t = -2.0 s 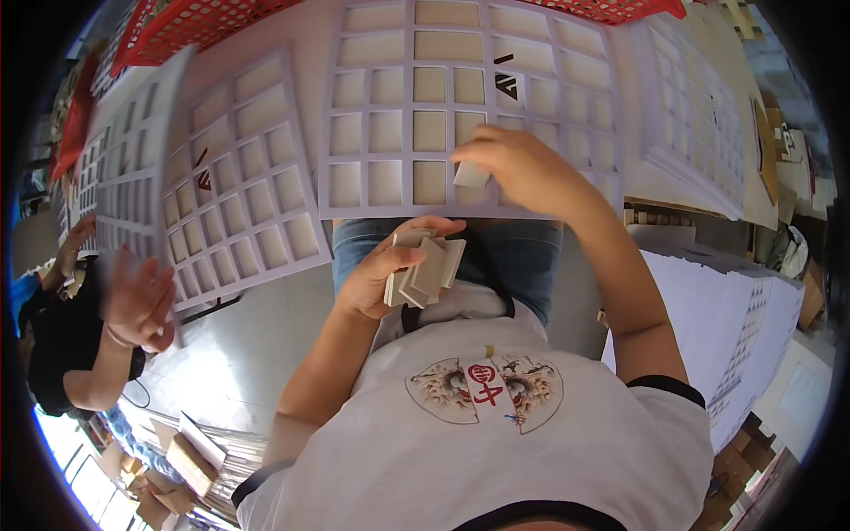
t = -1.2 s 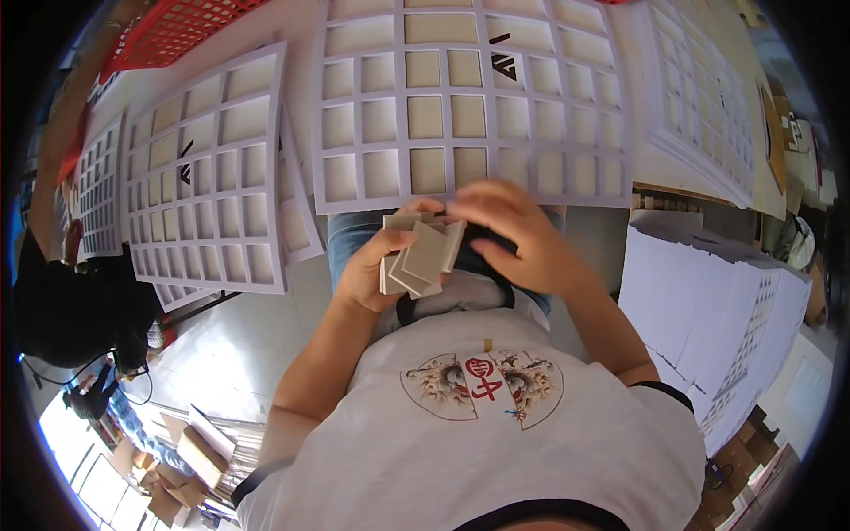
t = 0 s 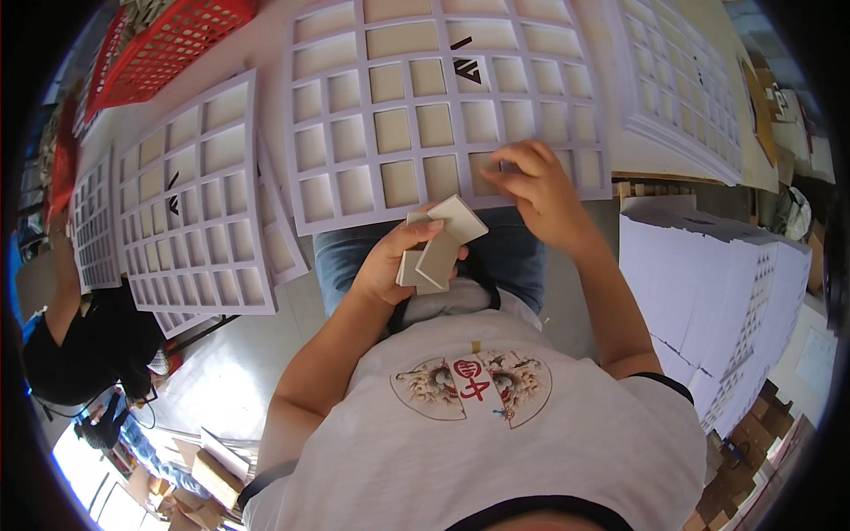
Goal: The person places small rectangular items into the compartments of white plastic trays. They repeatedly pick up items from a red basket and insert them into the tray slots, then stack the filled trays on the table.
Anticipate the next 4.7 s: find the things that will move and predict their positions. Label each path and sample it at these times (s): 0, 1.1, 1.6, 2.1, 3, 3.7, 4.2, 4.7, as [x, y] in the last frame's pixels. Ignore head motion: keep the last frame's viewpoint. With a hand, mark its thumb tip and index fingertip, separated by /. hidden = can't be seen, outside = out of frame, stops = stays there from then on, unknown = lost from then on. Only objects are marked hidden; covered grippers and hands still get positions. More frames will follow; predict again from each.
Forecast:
stack of gray cardboard tiles: [437, 244] [463, 250] [473, 242] [492, 247] [499, 268] [499, 263] [357, 268] [222, 344]
gray cardboard tile: hidden hidden [501, 238] [563, 165] [559, 176] stops
gray cardboard tile: hidden hidden hidden hidden [536, 219] [584, 175] [584, 180] [583, 187]
left hand: [437, 225]/[459, 213] [475, 219]/[494, 214] [493, 195]/[509, 198] [518, 215]/[530, 213] [533, 256]/[540, 238] [513, 294]/[530, 253] [351, 270]/[378, 224] [195, 348]/[196, 318]
right hand: [508, 184]/[491, 170] [533, 191]/[533, 168] [506, 262]/[515, 213] [577, 153]/[566, 141] [560, 206]/[558, 199] [585, 201]/[587, 171] [567, 210]/[555, 169] [253, 217]/[236, 173]

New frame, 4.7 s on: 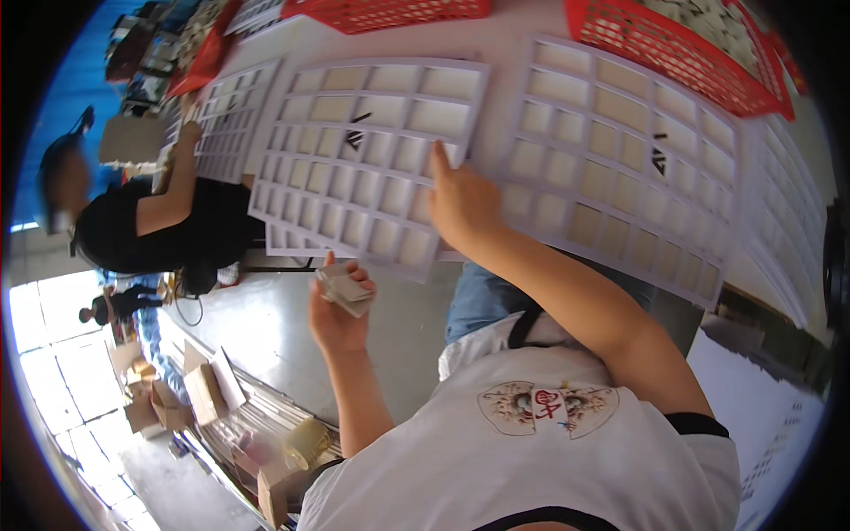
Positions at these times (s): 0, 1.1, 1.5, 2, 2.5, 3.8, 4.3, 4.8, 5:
stack of gray cardboard tiles: [344, 289] [563, 265] [553, 277] [545, 288] [548, 284] [568, 295] [570, 291] [591, 291] [591, 290]
white grid tray: [365, 157] [645, 179] stops
gray cardboard tile: hidden hidden [575, 276] [593, 226] stops
left hand: [314, 280]/[326, 253] [569, 245]/[575, 220] [572, 278]/[575, 245] [563, 285]/[568, 259] [560, 266]/[567, 258] [584, 285]/[593, 272] [576, 266]/[592, 272] [603, 289]/[614, 280] [604, 287]/[613, 280]
right hand: [434, 191]/[436, 145] [704, 251]/[719, 221] [582, 305]/[582, 275] [613, 224]/[608, 217] [593, 256]/[593, 233] [618, 256]/[624, 227] [578, 336]/[586, 305] [669, 242]/[666, 229] [656, 259]/[651, 237]

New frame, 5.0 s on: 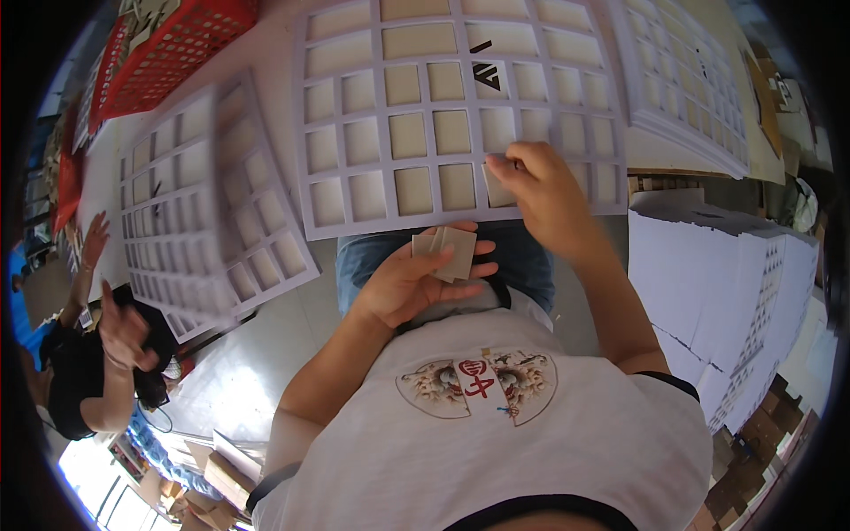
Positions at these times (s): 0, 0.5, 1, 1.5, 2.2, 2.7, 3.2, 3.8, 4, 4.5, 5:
stack of gray cardboard tiles: [445, 252] [449, 251] [470, 253] [476, 236] [502, 246] [510, 243] hidden hidden hidden hidden hidden
white grid tray: [170, 212] [170, 212] [170, 212] [170, 212] [170, 212] [170, 212] [170, 212] [170, 212] [170, 212] [170, 212] [182, 190]
gray cardboard tile: hidden hidden [553, 166] [540, 184] stops
gray cardboard tile: hidden hidden hidden hidden hidden hidden [638, 173] [604, 186] stops
left hand: [454, 245]/[472, 228] [458, 241]/[472, 231] [491, 241]/[498, 234] [495, 230]/[508, 215] [509, 249]/[516, 243] [509, 248]/[517, 244] [535, 276]/[546, 256] [548, 238]/[581, 210] [548, 236]/[582, 209] [300, 209]/[278, 181] [194, 280]/[161, 299]
right hand: [517, 184]/[498, 164] [501, 209]/[501, 178] [563, 175]/[561, 154] [560, 190]/[547, 170] [604, 168]/[595, 159] [584, 208]/[575, 189] [637, 180]/[644, 165] [606, 194]/[615, 186] [604, 208]/[620, 191] [615, 173]/[633, 160] [231, 253]/[246, 221]

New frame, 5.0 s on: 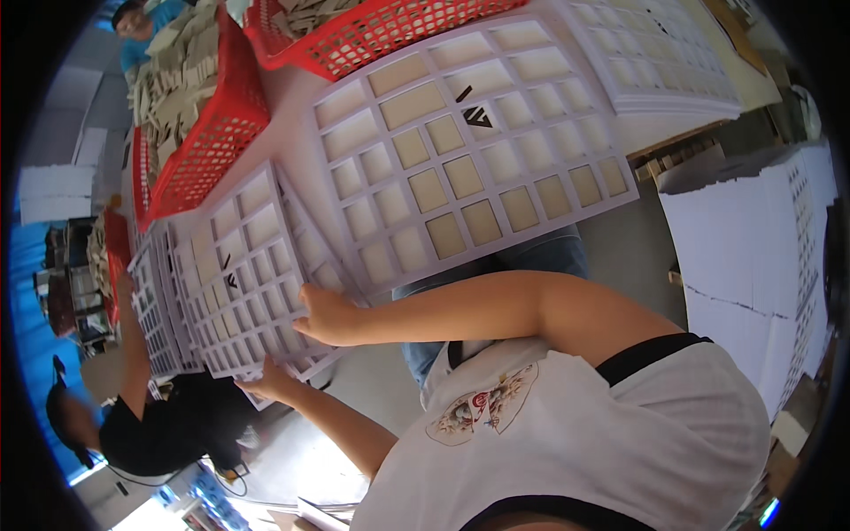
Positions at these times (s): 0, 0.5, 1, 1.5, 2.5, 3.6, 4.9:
white grid tray: [242, 276] [238, 290] [428, 188] [469, 142] stops
stack of gray cardboard tiles: hidden hidden hidden hidden hidden [393, 209] [459, 316]
left hand: [266, 354]/[236, 374] [245, 393]/[237, 395] [312, 350]/[315, 328] [375, 314]/[367, 299] [323, 319]/[313, 304] [357, 203]/[405, 170] [464, 321]/[471, 291]
right hand: [298, 323]/[306, 295] [308, 310]/[311, 277] [612, 215]/[617, 201] outside [339, 17]/[314, 39] [435, 237]/[369, 205] [488, 186]/[483, 181]

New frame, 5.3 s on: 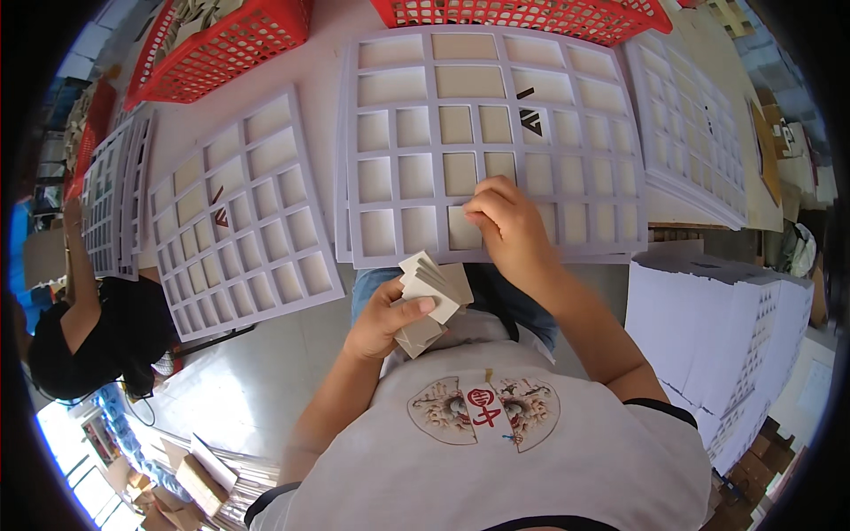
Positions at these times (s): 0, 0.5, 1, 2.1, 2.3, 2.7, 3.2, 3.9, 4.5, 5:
stack of gray cardboard tiles: [430, 300] [416, 305] [455, 310] [473, 311] [476, 305] [473, 305] [480, 316] [504, 297] [503, 296] [516, 304]
gray cardboard tile: hidden hidden hidden [528, 213] [534, 218] [530, 230] stops
gray cardboard tile: hidden hidden hidden hidden hidden hidden hidden [579, 217] [566, 231] [566, 233]
left hand: [428, 302]/[438, 286] [416, 313]/[429, 290] [463, 316]/[474, 295] [483, 313]/[490, 300] [485, 307]/[493, 287] [481, 304]/[492, 280] [493, 321]/[502, 303] [518, 300]/[526, 283] [511, 303]/[524, 285] [531, 308]/[542, 291]
right hand: [474, 210]/[478, 207] [467, 256]/[461, 241] [495, 229]/[501, 221] [551, 216]/[548, 209] [557, 207]/[553, 199] [536, 254]/[525, 238] [517, 301]/[512, 290] [595, 226]/[590, 203] [570, 261]/[564, 238] [608, 229]/[607, 211]

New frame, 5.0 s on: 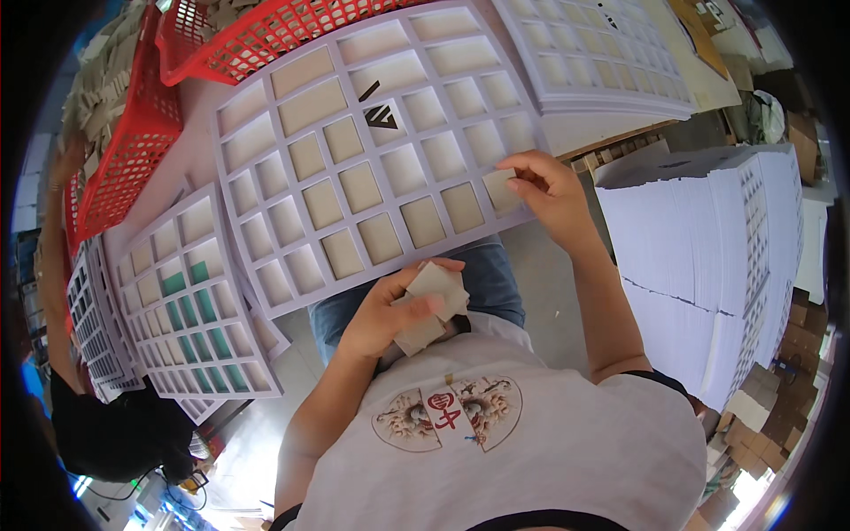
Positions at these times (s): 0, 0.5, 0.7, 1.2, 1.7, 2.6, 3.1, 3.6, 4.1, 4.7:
white grid tray with green patches: [189, 305] [189, 305] [189, 305] [189, 305] [189, 305] [189, 305] [189, 305] [178, 315] [363, 174] [335, 174]
stack of gray cardboard tiles: [430, 304] [431, 300] [431, 300] [438, 302] [437, 303] [443, 305] [283, 394] [222, 447] [207, 400] [342, 327]
gray cardboard tile: hidden hidden hidden hidden [546, 178] [513, 203] [513, 203] [513, 203] hidden hidden
left hand: [442, 304]/[458, 278] [443, 291]/[456, 264] [442, 290]/[456, 265] [452, 300]/[461, 274] [455, 297]/[456, 292] [465, 289]/[469, 283] [289, 395]/[291, 387] [201, 456]/[189, 431] [191, 417]/[193, 403] [348, 316]/[335, 261]
right hand: [517, 182]/[508, 163] [528, 181]/[512, 163] [524, 183]/[509, 163] [496, 250]/[480, 230] [552, 169]/[547, 158] [546, 238]/[544, 202] [283, 321]/[259, 303] [235, 342]/[197, 291] [537, 146]/[528, 101] [373, 301]/[348, 270]

